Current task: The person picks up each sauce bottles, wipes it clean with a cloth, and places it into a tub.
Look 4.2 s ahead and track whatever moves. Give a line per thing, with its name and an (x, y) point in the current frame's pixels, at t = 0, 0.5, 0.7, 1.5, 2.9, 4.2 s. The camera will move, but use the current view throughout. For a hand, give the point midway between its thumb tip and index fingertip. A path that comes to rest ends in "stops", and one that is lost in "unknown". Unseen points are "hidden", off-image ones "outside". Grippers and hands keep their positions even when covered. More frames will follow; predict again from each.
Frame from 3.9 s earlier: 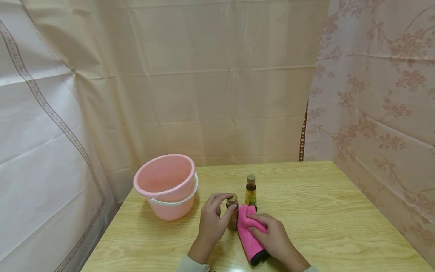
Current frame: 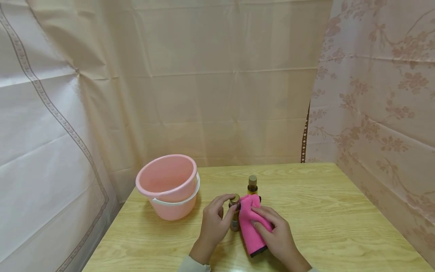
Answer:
pink cloth: (253, 226) (253, 229) (252, 231) stops

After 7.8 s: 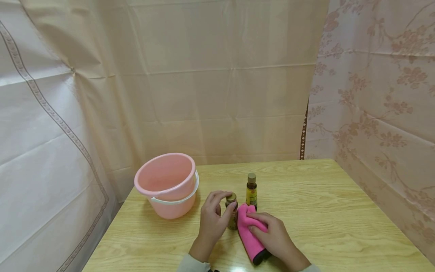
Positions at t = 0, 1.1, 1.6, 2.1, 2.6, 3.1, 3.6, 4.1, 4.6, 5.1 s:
pink cloth: (251, 235) (251, 225) (251, 226) (251, 227) (251, 230) (251, 234) (251, 231) stops

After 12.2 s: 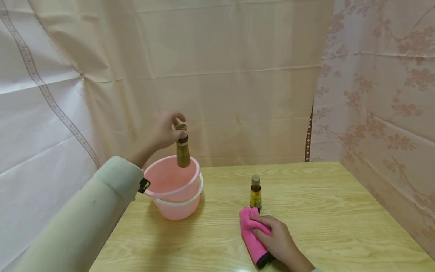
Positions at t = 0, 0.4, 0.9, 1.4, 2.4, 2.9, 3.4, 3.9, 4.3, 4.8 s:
small sauce bottle with gold cap: (182, 147) (174, 152) (172, 163) (171, 175) (173, 175) (173, 182) stops
left hand: (186, 128) (176, 134) (171, 151) (170, 163) (172, 164) (171, 172) (170, 175) (171, 176) (173, 177) (183, 160)

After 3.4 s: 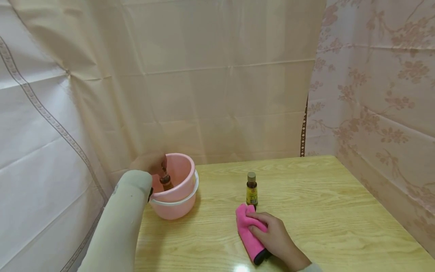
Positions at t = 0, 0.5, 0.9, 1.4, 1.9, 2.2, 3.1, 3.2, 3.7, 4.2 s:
small sauce bottle with gold cap: (251, 190) (251, 190) (251, 190) (251, 190) (251, 190) (251, 190) (252, 190) (252, 190) (251, 193) (248, 201)
pink cloth: (250, 234) (250, 234) (250, 234) (254, 231) (264, 225) (272, 220) (276, 214) (276, 214) (275, 215) (274, 212)
left hand: (164, 175) (165, 176) (167, 176) (177, 158) (203, 157) (219, 161) (255, 177) (256, 178) (256, 180) (251, 186)
right hand: (248, 220) (248, 220) (247, 220) (251, 217) (265, 210) (273, 205) (278, 200) stops

